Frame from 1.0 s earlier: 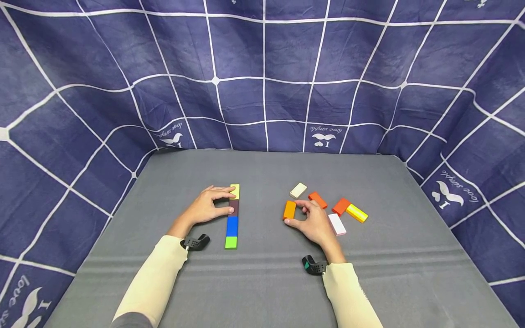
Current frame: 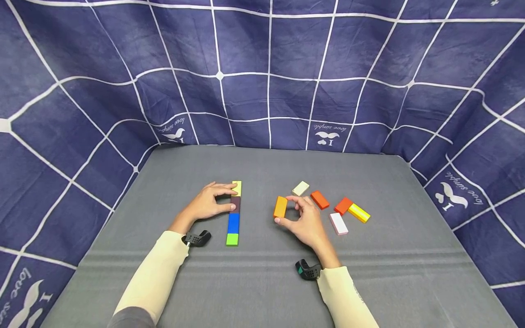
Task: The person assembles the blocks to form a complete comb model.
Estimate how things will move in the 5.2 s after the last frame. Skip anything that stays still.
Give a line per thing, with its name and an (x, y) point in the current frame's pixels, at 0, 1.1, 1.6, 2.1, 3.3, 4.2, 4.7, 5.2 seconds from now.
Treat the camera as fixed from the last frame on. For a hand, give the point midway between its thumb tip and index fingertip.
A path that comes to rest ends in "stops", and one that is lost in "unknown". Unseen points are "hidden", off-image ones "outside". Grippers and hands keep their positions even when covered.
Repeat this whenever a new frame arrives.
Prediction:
orange block: (281, 207) (252, 220) (240, 232) (233, 243) (231, 257) stops
right hand: (277, 212) (248, 226) (236, 237) (228, 249) (226, 264) (224, 260) stops

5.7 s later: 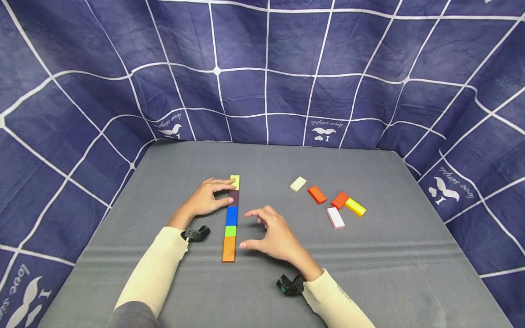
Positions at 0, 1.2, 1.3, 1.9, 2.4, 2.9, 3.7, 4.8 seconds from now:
pale pink block: (336, 218) (336, 218) (336, 218) (336, 218) (338, 217) (337, 218) (335, 216) (326, 209)
right hand: (238, 235) (322, 202) (326, 202) (334, 214) (333, 220) (332, 222) (333, 222) (324, 214)

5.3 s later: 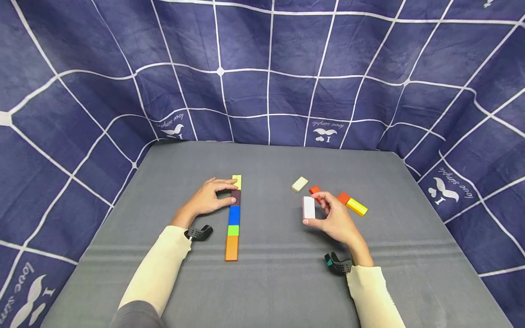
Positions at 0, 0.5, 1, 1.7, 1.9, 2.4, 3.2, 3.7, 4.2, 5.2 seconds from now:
pale pink block: (309, 208) (291, 208) (268, 218) (240, 246) (234, 256) (230, 270) (231, 274) stops
right hand: (306, 213) (287, 213) (264, 224) (233, 253) (227, 263) (224, 278) (225, 283) (226, 286) (231, 269) (268, 195)

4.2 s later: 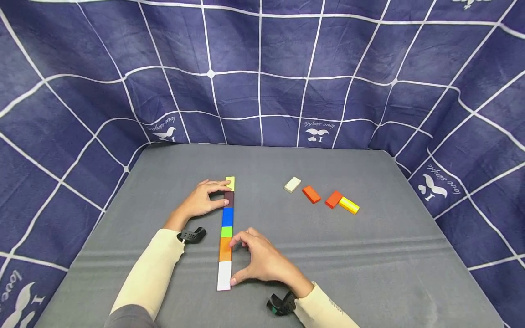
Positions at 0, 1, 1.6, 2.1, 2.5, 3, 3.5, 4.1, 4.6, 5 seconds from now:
right hand: (224, 270) (260, 195) (290, 165) (293, 175) (291, 182) (288, 187) (289, 188) (290, 185) (290, 180) (287, 178)

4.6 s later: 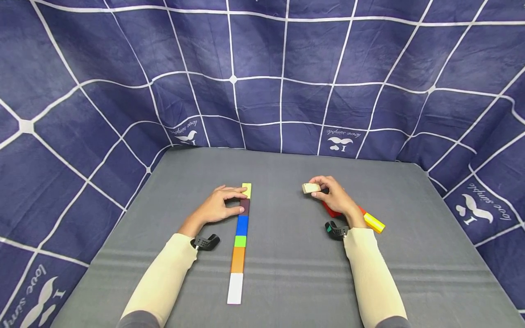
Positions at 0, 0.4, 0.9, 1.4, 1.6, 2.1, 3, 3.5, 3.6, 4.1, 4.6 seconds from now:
cream block: (311, 188) (308, 186) (295, 184) (278, 183) (272, 183) (264, 183) (260, 186) stops
right hand: (309, 191) (306, 189) (293, 187) (275, 186) (269, 186) (261, 185) (257, 188) stops

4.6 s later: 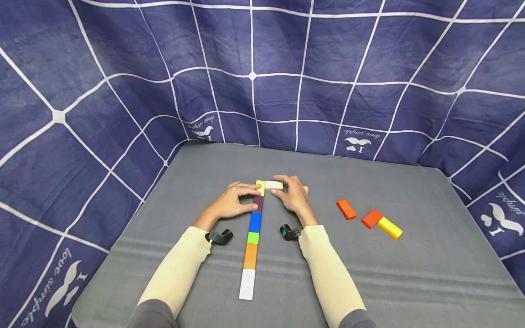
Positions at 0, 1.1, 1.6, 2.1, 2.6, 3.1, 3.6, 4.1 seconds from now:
right hand: (269, 185) (276, 189) (294, 188) (317, 194) (339, 201) (349, 210) (350, 213) (348, 214)

